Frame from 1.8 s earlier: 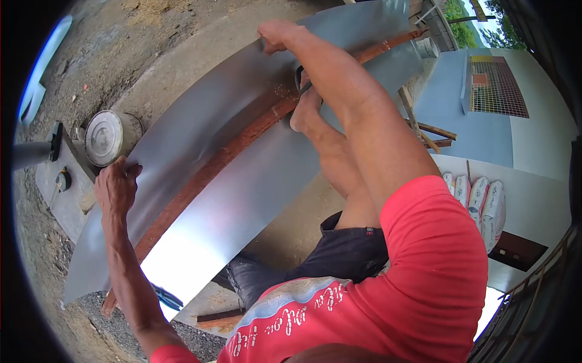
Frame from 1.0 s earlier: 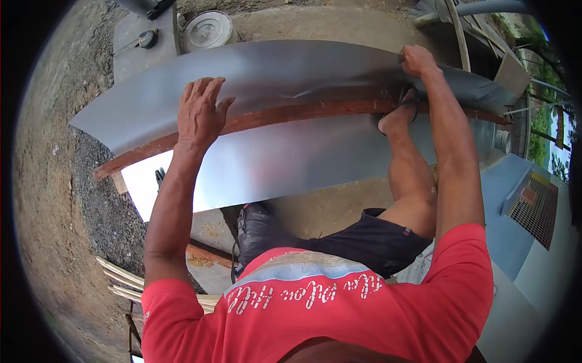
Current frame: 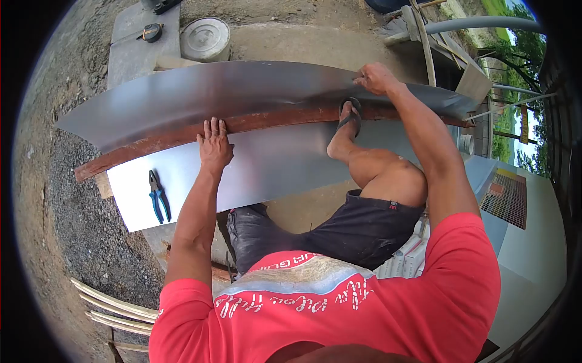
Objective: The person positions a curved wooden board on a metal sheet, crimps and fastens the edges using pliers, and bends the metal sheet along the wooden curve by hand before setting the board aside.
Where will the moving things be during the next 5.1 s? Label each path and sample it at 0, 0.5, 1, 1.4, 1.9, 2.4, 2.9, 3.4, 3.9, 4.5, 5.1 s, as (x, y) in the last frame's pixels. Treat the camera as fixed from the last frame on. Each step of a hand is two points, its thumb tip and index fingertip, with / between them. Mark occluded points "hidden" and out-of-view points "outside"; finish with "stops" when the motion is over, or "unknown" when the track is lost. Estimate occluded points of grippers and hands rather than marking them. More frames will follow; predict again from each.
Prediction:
large silver metal sheet: (296, 129) (277, 133) (256, 134) (269, 125) (270, 127) (260, 132) (304, 124) (342, 121) (300, 103) (318, 91) (318, 91)
blue-handled pliers: (157, 193) (157, 193) (129, 201) (148, 64) (136, 65) (129, 107) (206, 102) (250, 68) (147, 38) (199, 203) (205, 185)
left hand: (235, 148)/(219, 121) (173, 212)/(161, 218) (143, 217)/(131, 213) (143, 67)/(136, 66) (119, 93)/(116, 97) (115, 112)/(113, 115) (197, 92)/(190, 95) (253, 64)/(249, 64) (157, 58)/(154, 45) (205, 222)/(194, 217) (209, 218)/(200, 200)
right hand: (355, 83)/(361, 80) (358, 98)/(364, 97) (362, 99)/(366, 99) (365, 104)/(366, 101) (365, 107)/(366, 102) (368, 108)/(366, 103) (368, 107)/(371, 107) (371, 104)/(376, 105) (322, 46)/(327, 33) (243, 139)/(242, 111) (270, 138)/(270, 107)

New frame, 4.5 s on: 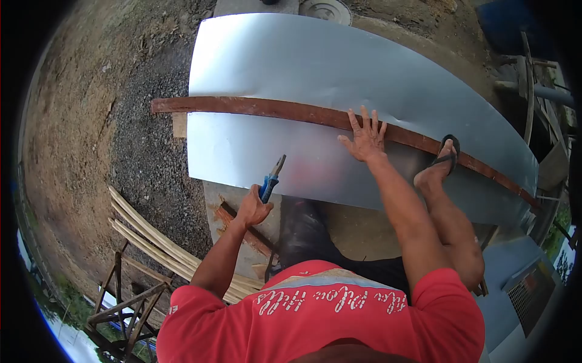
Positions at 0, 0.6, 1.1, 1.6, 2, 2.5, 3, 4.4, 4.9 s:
blue-handled pliers: (271, 180) (292, 171) (383, 212) (486, 275) (502, 282) (512, 283) (512, 286) (484, 254) (481, 255)
left hand: (271, 202)/(262, 192) (276, 199)/(274, 179) (363, 221)/(359, 200) (468, 271)/(471, 262) (486, 257)/(487, 251) (484, 223)/(483, 218) (504, 244)/(502, 239) (510, 221)/(508, 215) (515, 213)/(514, 207)
right hand: (342, 139)/(350, 111) (368, 150)/(379, 119) (413, 238)/(418, 229) (482, 268)/(477, 261) (497, 275)/(494, 272) (508, 278)/(505, 281) (509, 281)/(506, 285) (476, 259)/(480, 254) (474, 260)/(477, 256)

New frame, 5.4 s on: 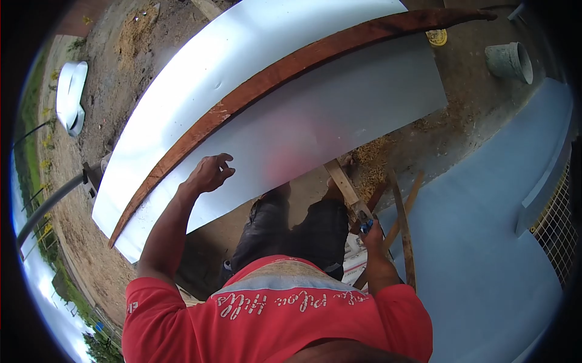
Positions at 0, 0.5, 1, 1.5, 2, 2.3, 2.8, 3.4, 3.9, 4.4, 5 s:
large silver metal sheet: (246, 113) (246, 113) (246, 113) (246, 113) (254, 87) (242, 84) (232, 90) (249, 111) (248, 101) (268, 91) (253, 115)
long reddish-brown wooden board: (246, 93) (246, 93) (246, 93) (246, 93) (246, 93) (246, 93) (246, 93) (246, 93) (246, 93) (274, 76) (263, 88)
blue-handled pliers: (365, 222) (367, 223) (350, 226) hidden hidden hidden hidden hidden hidden hidden hidden
left hand: (233, 171)/(232, 159) (235, 175)/(234, 164) (209, 87)/(205, 77) (207, 38)/(193, 28) (194, 33)/(192, 34) (177, 42)/(171, 46) (177, 37)/(167, 46) (173, 78)/(170, 84) (171, 68)/(167, 68) (210, 58)/(194, 41) (189, 156)/(182, 146)
right hand: (363, 233)/(373, 222) (367, 230)/(380, 218) (281, 83)/(290, 71) (249, 53)/(261, 36) (250, 53)/(265, 45) (255, 52)/(266, 55) (260, 54)/(275, 45) (297, 59)/(326, 55) (296, 57)/(325, 54) (297, 58)/(327, 54) (295, 46)/(322, 65)

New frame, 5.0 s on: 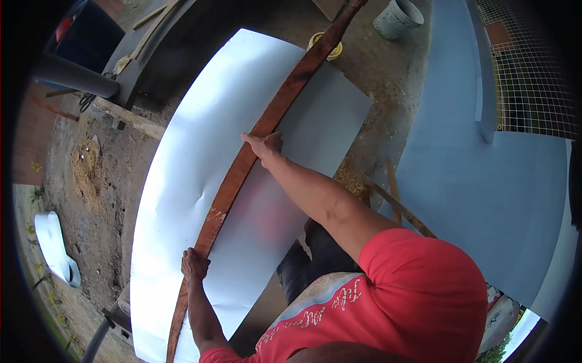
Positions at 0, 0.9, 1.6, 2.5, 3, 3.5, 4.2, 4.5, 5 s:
long reddish-brown wooden board: (235, 179) (271, 275) (259, 297) (286, 332) (292, 342) (294, 329) (293, 298) (299, 285) (299, 285)
blue-handled pliers: (375, 236) (375, 236) (375, 236) (375, 236) (375, 236) (375, 236) (375, 236) (375, 236) (387, 227)
left hand: (208, 262)/(197, 257) (242, 309)/(240, 304) (217, 338)/(216, 333) outside outside outside (260, 362)/(262, 356) (293, 346)/(289, 343) (308, 327)/(300, 321)
right hand: (245, 136)/(271, 138) (330, 197)/(323, 191) (372, 208)/(364, 197) (360, 276)/(354, 254) (317, 337)/(314, 325) (301, 337)/(306, 329) (366, 290)/(375, 279) (373, 245)/(381, 226) (374, 230)/(378, 214)

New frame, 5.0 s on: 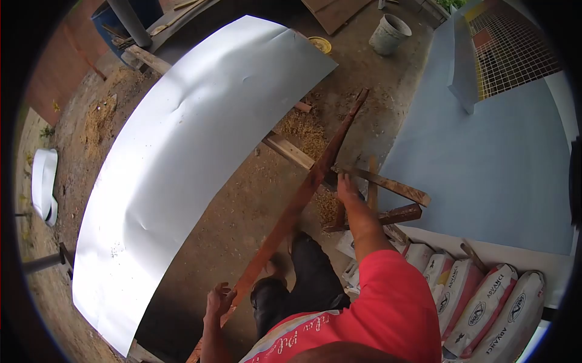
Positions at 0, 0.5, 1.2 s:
blue-handled pliers: (351, 175) (362, 160) (279, 44)
left hand: (235, 291)/(228, 282) (306, 186)/(299, 177) (274, 53)/(275, 45)
right hand: (338, 191)/(344, 173) (362, 161)/(358, 157) (288, 59)/(295, 46)

